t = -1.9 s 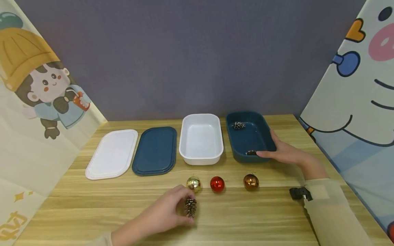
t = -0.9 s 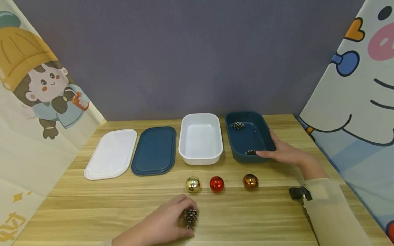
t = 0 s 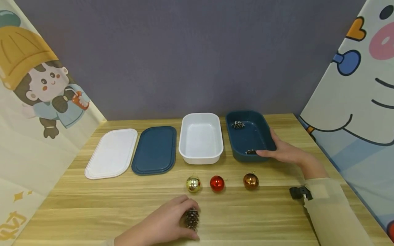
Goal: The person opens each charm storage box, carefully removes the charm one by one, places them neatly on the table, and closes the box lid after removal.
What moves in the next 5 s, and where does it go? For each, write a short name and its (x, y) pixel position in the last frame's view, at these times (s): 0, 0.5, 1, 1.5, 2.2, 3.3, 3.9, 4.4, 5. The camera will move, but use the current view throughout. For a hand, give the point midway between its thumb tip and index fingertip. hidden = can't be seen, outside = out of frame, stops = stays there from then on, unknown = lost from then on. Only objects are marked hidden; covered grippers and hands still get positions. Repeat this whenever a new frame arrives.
brown pine cone charm: (251, 152) (251, 152) (251, 152) (251, 152) (251, 152) (253, 148) (252, 131) (246, 124) (237, 141)
left hand: (202, 228) (200, 222) (218, 175) (249, 148) (258, 151) (258, 150) (260, 134) (254, 127) (244, 146)

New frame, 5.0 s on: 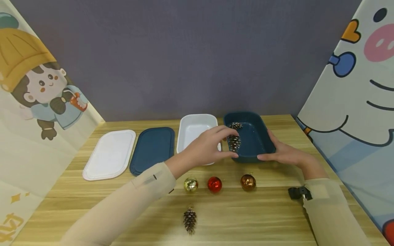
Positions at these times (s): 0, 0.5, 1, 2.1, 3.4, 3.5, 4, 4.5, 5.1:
brown pine cone charm: (234, 142) (218, 163) (213, 196) (215, 213) stops
left hand: (241, 147) (225, 169) (219, 202) (222, 220) (223, 221) (223, 221) (222, 216) (232, 182) (236, 131)

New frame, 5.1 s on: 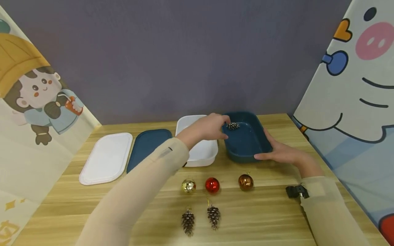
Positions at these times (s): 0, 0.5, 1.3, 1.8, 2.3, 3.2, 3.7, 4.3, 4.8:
brown pine cone charm: (233, 126) (233, 126) (238, 135) (241, 139) (244, 133) (229, 119) (244, 149) (240, 127) (242, 129)
left hand: (233, 131) (239, 117) (240, 127) (243, 138) (248, 140) (234, 125) (237, 137) (244, 131) (244, 129)

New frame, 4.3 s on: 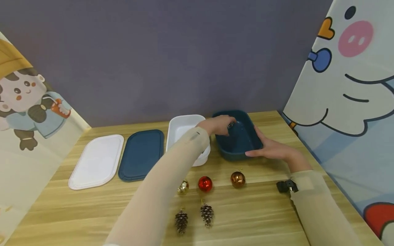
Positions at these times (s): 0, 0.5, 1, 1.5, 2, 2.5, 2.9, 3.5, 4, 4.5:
brown pine cone charm: (231, 125) (233, 127) (234, 137) (235, 133) (236, 128) (227, 129) (229, 132) (239, 145) (243, 178) (245, 204)
left hand: (235, 129) (235, 127) (236, 138) (237, 143) (242, 133) (232, 132) (235, 135) (246, 149) (251, 184) (252, 209)

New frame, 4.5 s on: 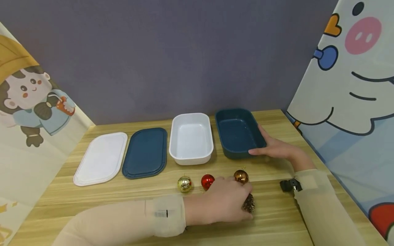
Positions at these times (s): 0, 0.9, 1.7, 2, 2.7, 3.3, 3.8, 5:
brown pine cone charm: (248, 203) (244, 209) (247, 211) (247, 210) (248, 210) (249, 211) (249, 211) (247, 216)
left hand: (255, 207) (251, 215) (253, 216) (254, 217) (255, 216) (255, 216) (255, 216) (191, 135)

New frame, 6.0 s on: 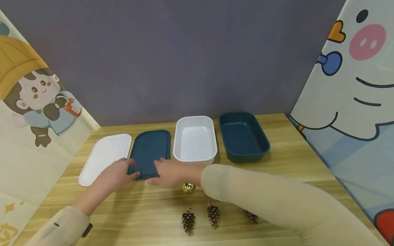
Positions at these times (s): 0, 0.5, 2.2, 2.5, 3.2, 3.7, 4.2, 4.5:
dark teal box lid: (150, 154) (148, 156) (146, 171) (141, 168) (127, 157) (139, 153) (156, 143) (169, 123)
left hand: (137, 172) (139, 188) (124, 165) (122, 166) (107, 153) (120, 145) (135, 138) (153, 139)
right hand: (151, 172) (156, 189) (162, 167) (159, 161) (158, 147) (177, 138) (199, 131) (210, 124)

